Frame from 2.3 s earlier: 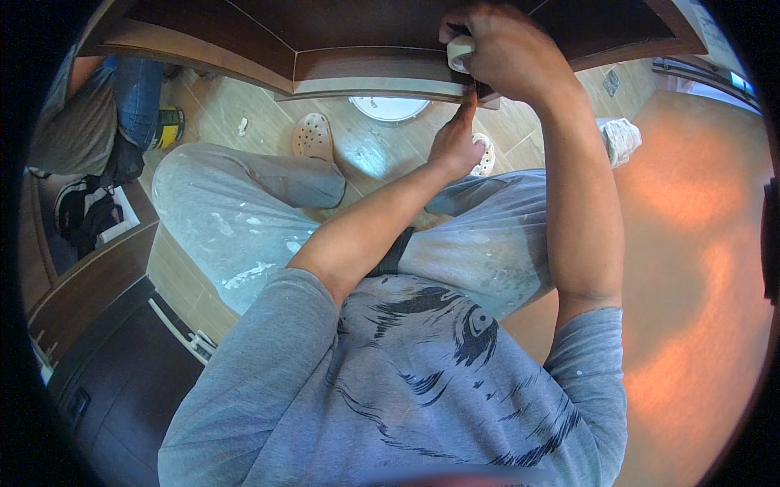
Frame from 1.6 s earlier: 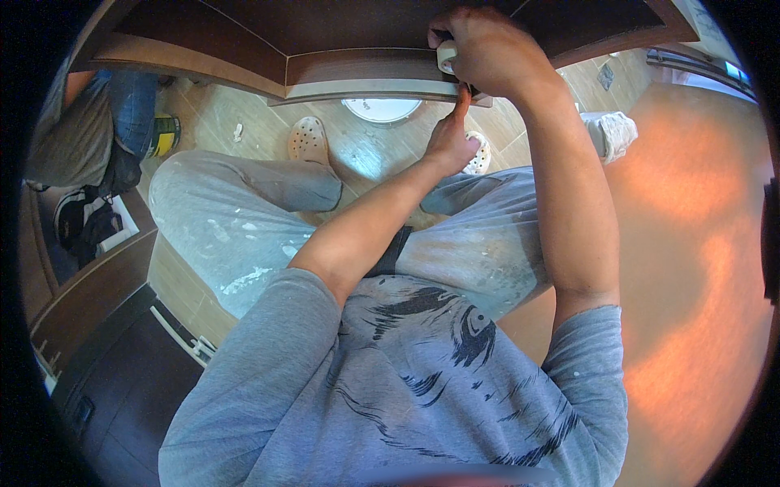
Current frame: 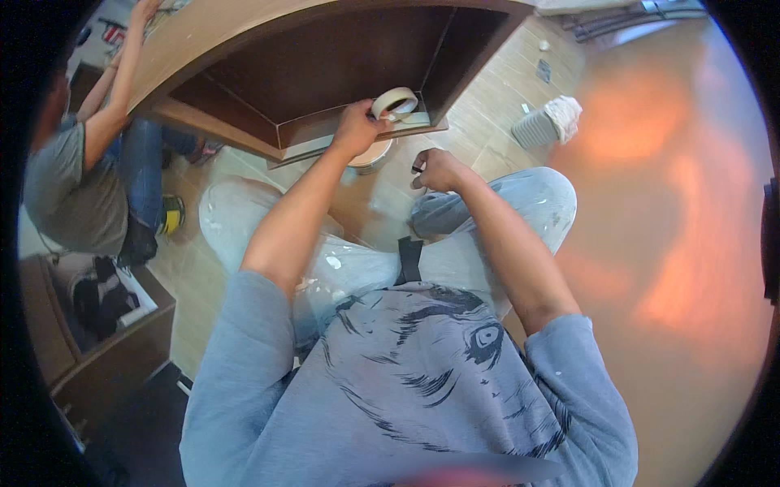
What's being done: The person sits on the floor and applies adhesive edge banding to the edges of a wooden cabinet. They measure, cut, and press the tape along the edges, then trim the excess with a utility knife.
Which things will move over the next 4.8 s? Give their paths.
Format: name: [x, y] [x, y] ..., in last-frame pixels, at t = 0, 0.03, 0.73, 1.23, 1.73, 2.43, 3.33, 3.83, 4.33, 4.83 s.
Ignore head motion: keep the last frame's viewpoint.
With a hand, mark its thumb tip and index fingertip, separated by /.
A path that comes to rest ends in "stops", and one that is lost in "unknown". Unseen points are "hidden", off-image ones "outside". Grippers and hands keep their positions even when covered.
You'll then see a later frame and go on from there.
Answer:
roll of cream masking tape: [394, 105] [394, 99] [389, 100] [385, 104] [380, 105] [381, 112] [376, 117] [361, 105] [328, 145] [326, 135]
small utility knife blade: [417, 169] [419, 165] [416, 127] [423, 126] [423, 126] [425, 127] [426, 125] [425, 119] [406, 143] [399, 145]
left hand: [387, 121]/[383, 111] [387, 120]/[384, 110] [387, 120]/[386, 110] [380, 122]/[379, 113] [376, 125]/[375, 114] [375, 129]/[374, 123] [369, 126]/[364, 118] [357, 122]/[351, 116] [319, 168]/[316, 156] [325, 158]/[314, 155]
right hand: [419, 181]/[417, 169] [420, 177]/[418, 167] [415, 132]/[415, 131] [423, 127]/[421, 127] [422, 128]/[421, 126] [425, 127]/[422, 126] [426, 126]/[423, 126] [426, 129]/[423, 128] [420, 155]/[430, 117] [408, 154]/[407, 124]

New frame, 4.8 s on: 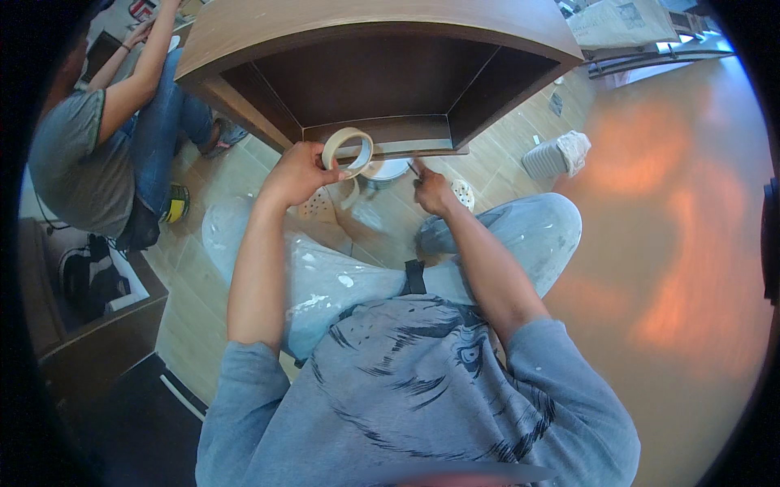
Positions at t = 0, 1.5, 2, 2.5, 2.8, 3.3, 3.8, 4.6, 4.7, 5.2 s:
roll of cream masking tape: [347, 152] [354, 130] [348, 133] [350, 135] [355, 133] [362, 148] [404, 195] [298, 194] [295, 193] [320, 173]
small utility knife blade: [414, 169] [437, 168] [437, 172] [433, 160] [427, 150] [442, 145] [464, 158] [673, 45] [641, 16] [659, 55]
left hand: [344, 176]/[333, 171] [329, 108]/[341, 105] [319, 108]/[329, 107] [318, 109]/[328, 109] [318, 111]/[330, 110] [320, 120]/[351, 117] [378, 158]/[406, 174] [275, 173]/[283, 172] [270, 169]/[278, 174] [300, 155]/[310, 149]
right hand: [422, 180]/[425, 149] [402, 178]/[394, 174] [399, 178]/[402, 184] [395, 165]/[401, 169] [389, 156]/[395, 157] [408, 143]/[412, 144] [430, 178]/[420, 174] [639, 45]/[619, 30] [608, 9]/[595, 5] [558, 3]/[551, 23]

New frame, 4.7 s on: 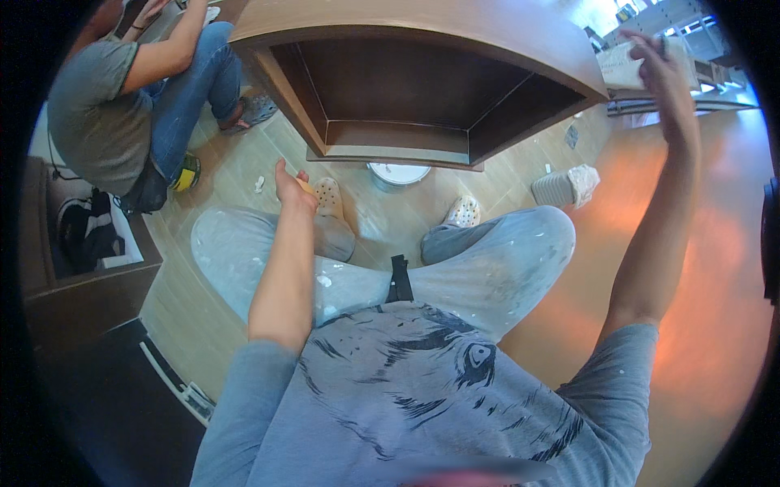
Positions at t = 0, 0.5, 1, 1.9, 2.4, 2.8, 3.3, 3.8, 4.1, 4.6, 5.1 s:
roll of cream masking tape: [302, 185] [330, 171] [308, 124] [204, 66] [212, 71] [211, 72] [210, 93] [207, 105] [209, 104] [188, 143] [397, 235]
brown wooden drawer: [408, 79] [413, 78] [488, 62] [411, 93] [412, 96] [414, 92] [421, 99] [420, 97] [419, 97] [414, 102] [414, 102]
small utility knife blade: [664, 49] [679, 91] [686, 124] hidden hidden hidden [596, 167] [565, 143] [562, 148] [589, 189] [527, 184]
left hand: [282, 157]/[289, 163] [313, 149]/[324, 145] [313, 100]/[315, 104] [251, 42]/[233, 48] [261, 50]/[243, 53] [263, 48]/[241, 52] [264, 67]/[244, 65] [256, 77]/[238, 75] [257, 76]/[240, 72] [206, 125]/[218, 117] [417, 247]/[393, 240]
right hand: [633, 38]/[621, 34] [585, 28]/[577, 49] [676, 122]/[657, 116] [504, 156]/[494, 151] [504, 153]/[496, 154] [572, 127]/[559, 121] [585, 153]/[574, 146] [536, 138]/[539, 140] [535, 141]/[540, 138] [557, 174]/[565, 168] [453, 206]/[442, 209]

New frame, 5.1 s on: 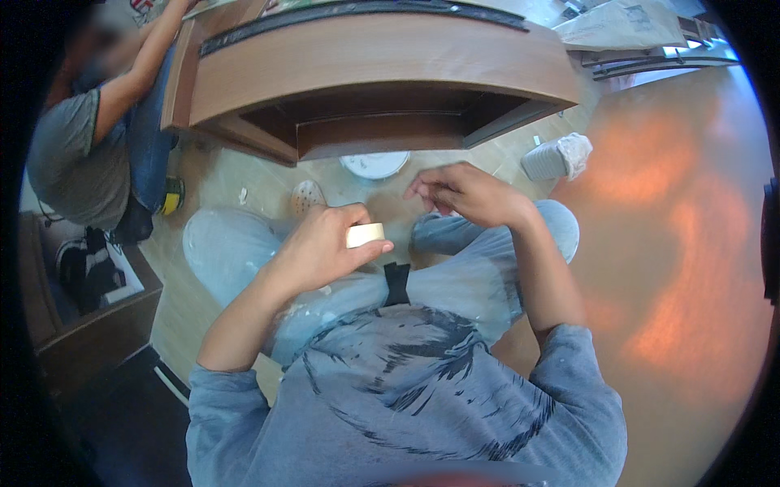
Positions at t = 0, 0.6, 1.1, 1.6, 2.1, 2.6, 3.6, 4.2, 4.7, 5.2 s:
roll of cream masking tape: [364, 236] [385, 183] [384, 188] [380, 190] [389, 198] [384, 170] [375, 170] [391, 177] [382, 160] [386, 163]
small utility knife blade: [510, 159] [413, 168] hidden hidden hidden [417, 146] [413, 146] [410, 147] [412, 148] [426, 135]
left hand: [387, 248]/[362, 242] [395, 337]/[435, 175] [531, 480]/[571, 415] [572, 458]/[577, 437] outside/[589, 456] [372, 227]/[361, 231] [378, 200]/[377, 184] [374, 211]/[379, 201] [375, 196]/[381, 175] [355, 174]/[365, 164]
right hand: [425, 195]/[416, 200] [394, 198]/[391, 182] [392, 199]/[388, 183] [391, 203]/[381, 178] [399, 206]/[391, 187] [395, 164]/[390, 161] [390, 161]/[381, 146] [389, 159]/[377, 147] [386, 201]/[372, 133] [397, 147]/[389, 143]

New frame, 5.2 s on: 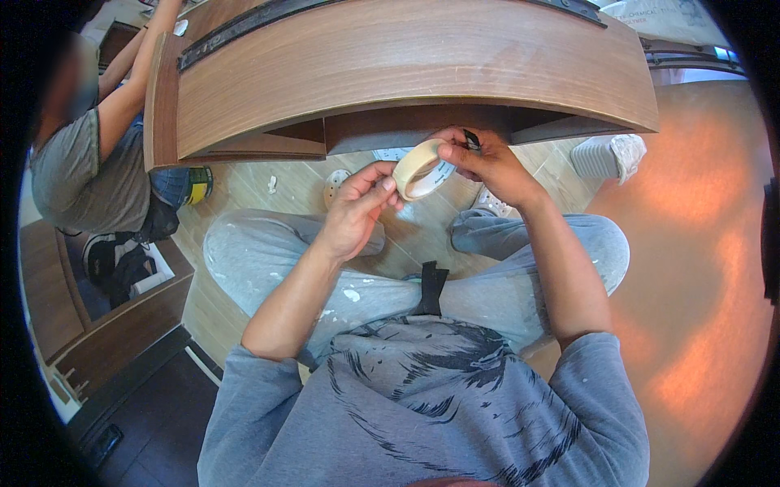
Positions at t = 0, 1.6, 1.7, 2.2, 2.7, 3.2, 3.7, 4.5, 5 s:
roll of cream masking tape: [425, 169] [426, 175] [427, 175] [415, 165] [460, 143] [476, 132] [463, 121] hidden hidden
small utility knife blade: [472, 141] [461, 168] [461, 168] [466, 155] hidden hidden hidden hidden hidden
left hand: [390, 181]/[401, 168] [370, 171]/[372, 165] [369, 170]/[370, 164] [370, 154]/[365, 152] [356, 132]/[353, 130] [343, 125]/[339, 122] [335, 128]/[330, 118] [349, 107]/[344, 108] [350, 107]/[342, 105]
right hand: [438, 155]/[428, 146] [433, 189]/[436, 181] [433, 190]/[435, 182] [433, 178]/[442, 174] [443, 135]/[465, 135] [454, 122]/[466, 120] [457, 121]/[458, 111] [436, 111]/[434, 102] [433, 107]/[429, 95]

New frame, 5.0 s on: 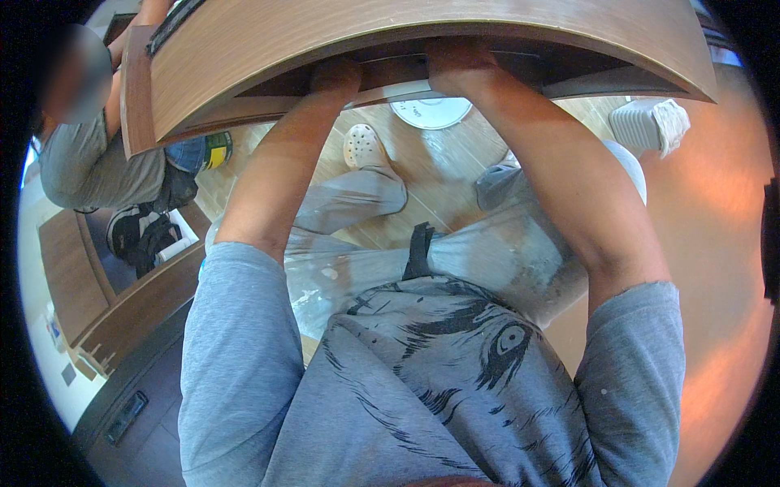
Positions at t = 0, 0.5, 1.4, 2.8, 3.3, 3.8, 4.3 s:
left hand: [352, 66]/[346, 64] [351, 62]/[348, 62] [353, 62]/[351, 63] [359, 67]/[357, 69] [360, 67]/[356, 69] [359, 63]/[357, 63] [381, 148]/[372, 98]
right hand: [436, 61]/[433, 48] [436, 65]/[433, 55] [435, 71]/[436, 59] [441, 72]/[444, 64] stops

